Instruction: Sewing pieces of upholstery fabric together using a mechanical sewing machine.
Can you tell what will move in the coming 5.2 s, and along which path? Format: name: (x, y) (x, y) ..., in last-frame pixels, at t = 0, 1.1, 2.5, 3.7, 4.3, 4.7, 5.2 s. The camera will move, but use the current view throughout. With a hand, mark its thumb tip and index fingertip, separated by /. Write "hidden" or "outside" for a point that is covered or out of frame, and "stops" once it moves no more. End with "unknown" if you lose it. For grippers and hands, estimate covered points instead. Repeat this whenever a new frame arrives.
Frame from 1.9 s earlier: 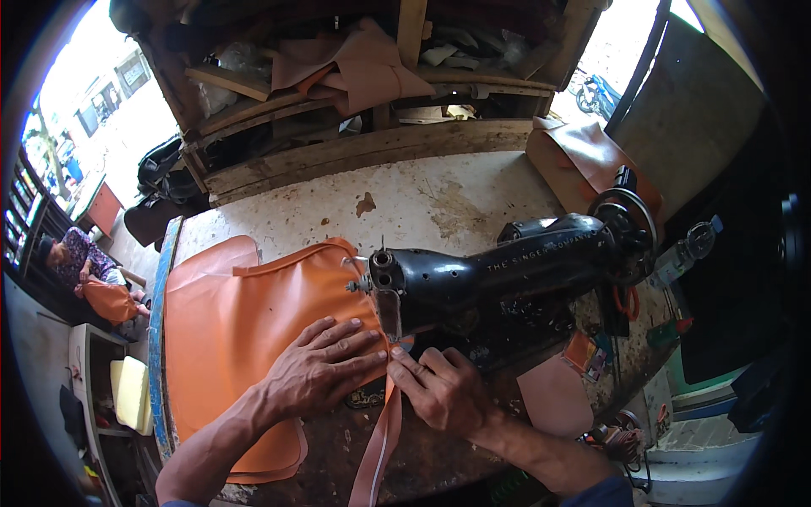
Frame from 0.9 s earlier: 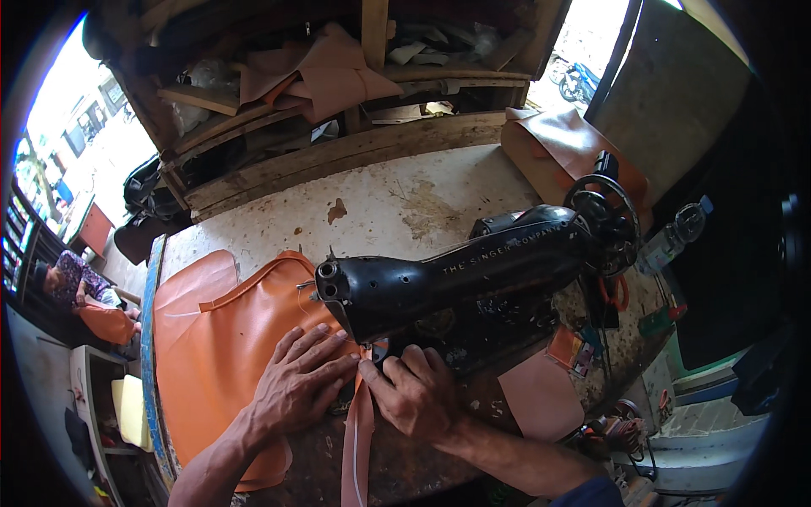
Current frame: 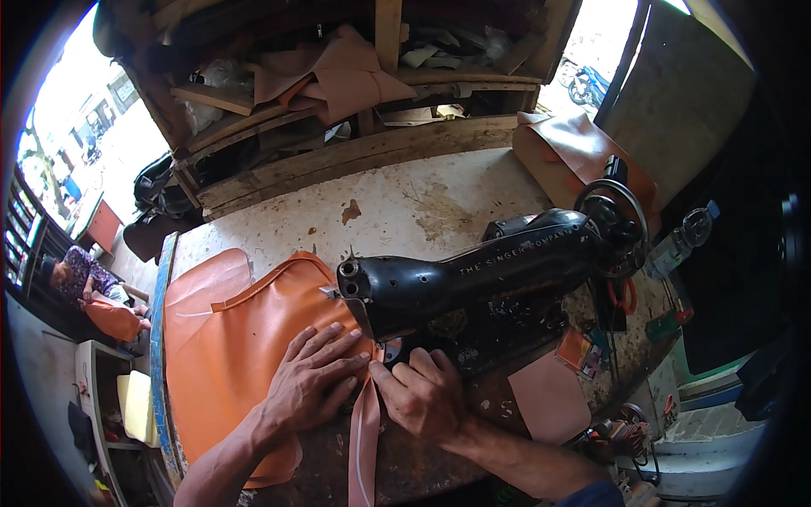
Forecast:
orange vinyl upholstery panel: (257, 345) (273, 375) (284, 393) (289, 399) (300, 400) (308, 404) (319, 405)
orange piping strip with white cord: (365, 425) (363, 423) (384, 418) (385, 418) (384, 424) (386, 429) (402, 425)
left hand: (353, 381)/(364, 358) (358, 394)/(361, 363) (376, 403)/(379, 397) (373, 437)/(381, 395) (371, 455)/(378, 428) (378, 472)/(383, 444) (400, 467)/(401, 431)
right hand: (386, 385)/(376, 363) (382, 382)/(379, 363) (379, 450)/(387, 417) (392, 380)/(375, 363) (391, 404)/(374, 383) (388, 416)/(383, 385) (400, 389)/(388, 367)

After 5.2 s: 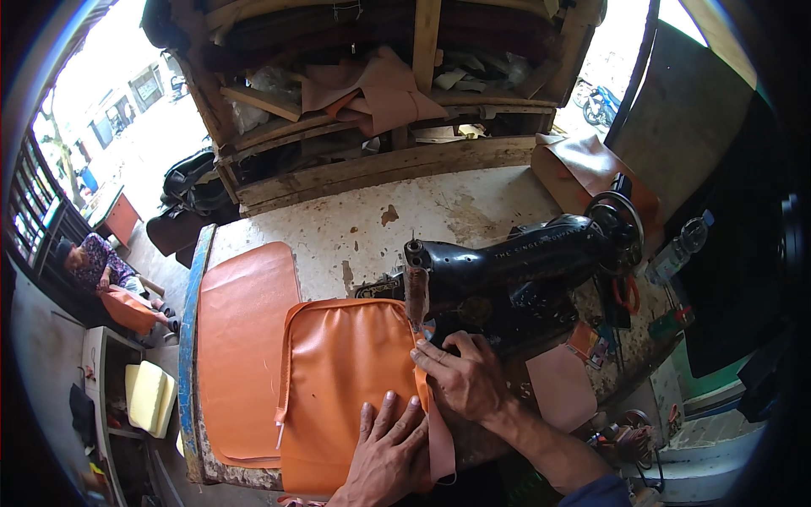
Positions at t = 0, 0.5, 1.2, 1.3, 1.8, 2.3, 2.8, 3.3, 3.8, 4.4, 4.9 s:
orange piping strip with white cord: (431, 406) (435, 406) (429, 432) (429, 432) (429, 432) (429, 432) (429, 432) (429, 432) (429, 432) (425, 415) (424, 412)
left hand: (426, 448)/(429, 412) (291, 314)/(285, 301) (292, 303)/(290, 302) (288, 305)/(286, 304) (297, 337)/(296, 351) (301, 405)/(298, 419) (288, 306)/(276, 292) (290, 298)/(288, 300) (280, 301)/(268, 293) (415, 411)/(409, 402) (400, 398)/(410, 405)
right hand: (431, 372)/(420, 352) (437, 369)/(420, 349) (322, 288)/(319, 293) (321, 285)/(318, 289) (311, 297)/(307, 293) (318, 284)/(309, 283) (309, 292)/(306, 283) (353, 282)/(350, 283) (354, 320)/(358, 302) (431, 439)/(436, 415) (414, 444)/(414, 429)

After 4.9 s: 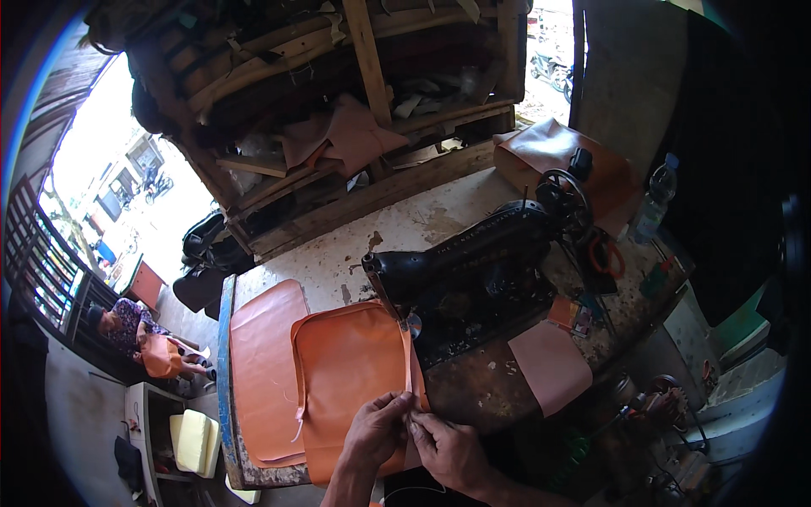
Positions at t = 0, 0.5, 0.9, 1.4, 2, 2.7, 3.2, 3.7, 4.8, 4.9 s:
orange vinyl upholstery panel: (357, 380) (358, 378) (356, 379) (354, 377) (356, 378) (364, 379) (363, 366) (359, 358) (370, 365) (368, 366)
orange piping strip with white cord: (416, 395) (415, 396) (414, 395) (416, 388) (423, 396) (432, 402) stops
left hand: (401, 390)/(412, 396) (407, 392)/(412, 401) (408, 400)/(405, 407) (403, 386)/(412, 367) (408, 397)/(417, 374) (412, 399)/(422, 375) (406, 375)/(416, 348) (391, 349)/(399, 323) (367, 272)/(365, 271) (364, 270)/(363, 268)
right hand: (412, 426)/(412, 414) (427, 382)/(415, 364) (423, 397)/(409, 382) (426, 400)/(415, 383) (435, 390)/(425, 385) (402, 300)/(394, 297) (393, 284)/(396, 277) (385, 271)/(389, 269) (400, 286)/(395, 279) (395, 282)/(392, 275)

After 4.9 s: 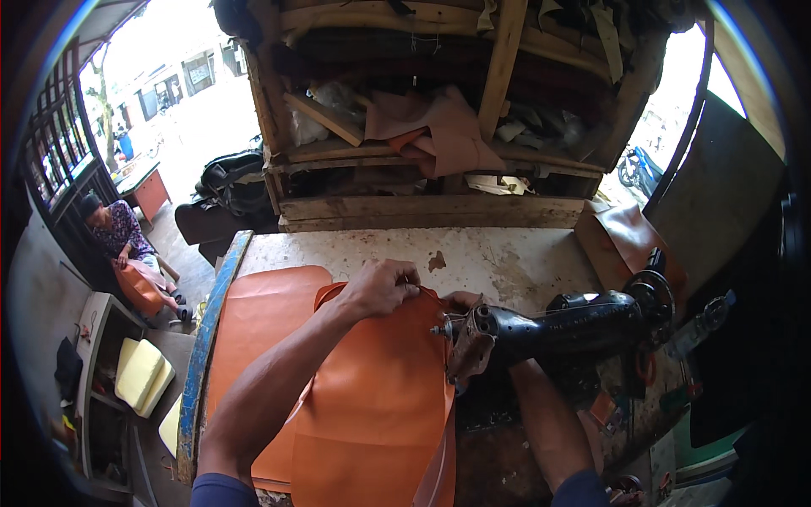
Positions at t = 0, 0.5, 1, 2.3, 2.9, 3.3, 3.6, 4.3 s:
orange piping strip with white cord: (442, 456) (442, 456) (442, 456) (448, 434) (451, 433) (449, 447) (438, 451) (437, 457)
left hand: (414, 291)/(412, 287) (341, 299)/(332, 295) (381, 332)/(377, 315) (441, 438)/(435, 431) (445, 437)/(438, 431) (440, 439)/(434, 429) (429, 425)/(438, 433) (431, 448)/(432, 465)
right hand: (443, 316)/(438, 305) (450, 309)/(443, 305) (471, 411)/(475, 403) (447, 403)/(453, 405) (454, 405)/(460, 409) (450, 453)/(456, 440) (445, 466)/(448, 451) (441, 453)/(434, 431)

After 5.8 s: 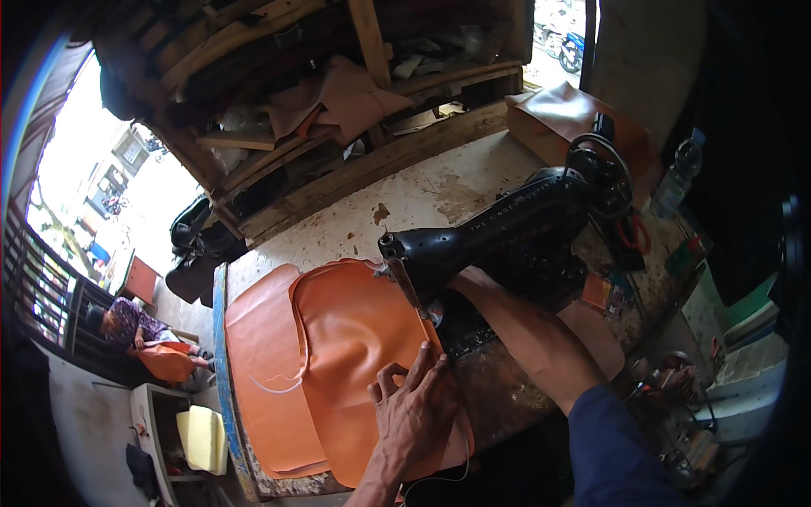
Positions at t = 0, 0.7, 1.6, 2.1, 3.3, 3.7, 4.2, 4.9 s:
orange vinyl upholstery panel: (365, 357) (358, 331) (368, 341) (368, 341) (371, 344) (371, 334) (368, 332) (357, 327)
orange piping strip with white cord: (451, 399) (449, 401) (438, 389) (448, 398) (446, 405) (448, 406) (446, 410) (458, 412)
left hand: (446, 405)/(447, 361) (437, 375)/(433, 329) (445, 398)/(436, 393) (436, 399)/(443, 399) (443, 403)/(455, 409) (421, 368)/(421, 350) (432, 373)/(431, 354) (453, 403)/(439, 354)
right hand: (384, 269)/(386, 267) (390, 253)/(399, 253) (437, 456)/(451, 428) (465, 444)/(466, 417) (450, 397)/(432, 378) (451, 393)/(440, 383) (454, 400)/(443, 390) (402, 256)/(392, 250)

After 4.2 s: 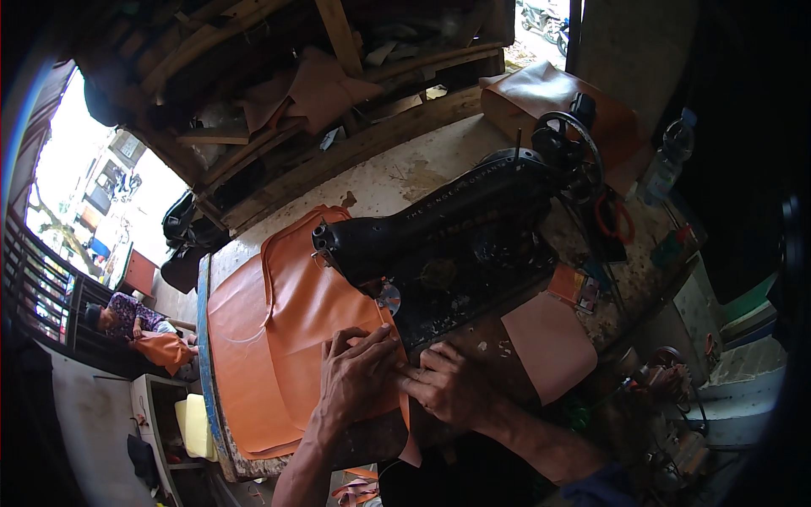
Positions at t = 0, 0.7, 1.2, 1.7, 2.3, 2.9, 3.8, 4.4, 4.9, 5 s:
orange vinyl upholstery panel: (327, 319) (321, 314) (318, 309) (314, 293) (309, 275) (310, 279) (310, 279) (309, 269) (305, 270) (302, 271)
orange piping strip with white cord: (405, 399) (419, 401) (423, 399) (416, 396) (411, 393) (405, 375) (395, 379) (396, 395) stops
left hand: (394, 361)/(394, 342) (414, 393)/(401, 342) (416, 393)/(403, 342) (407, 369)/(397, 319) (402, 344)/(398, 305) (367, 338)/(374, 330) (381, 348)/(381, 346) (371, 349)/(380, 323) (371, 348)/(381, 318) (371, 346)/(381, 314)
right hand: (411, 390)/(402, 379) (370, 244)/(362, 237) (365, 234)/(354, 249) (352, 229)/(365, 233) (349, 216)/(358, 214) (390, 390)/(407, 352) (408, 341)/(389, 329) (406, 359)/(391, 347) (412, 356)/(392, 343) (409, 355)/(394, 340)

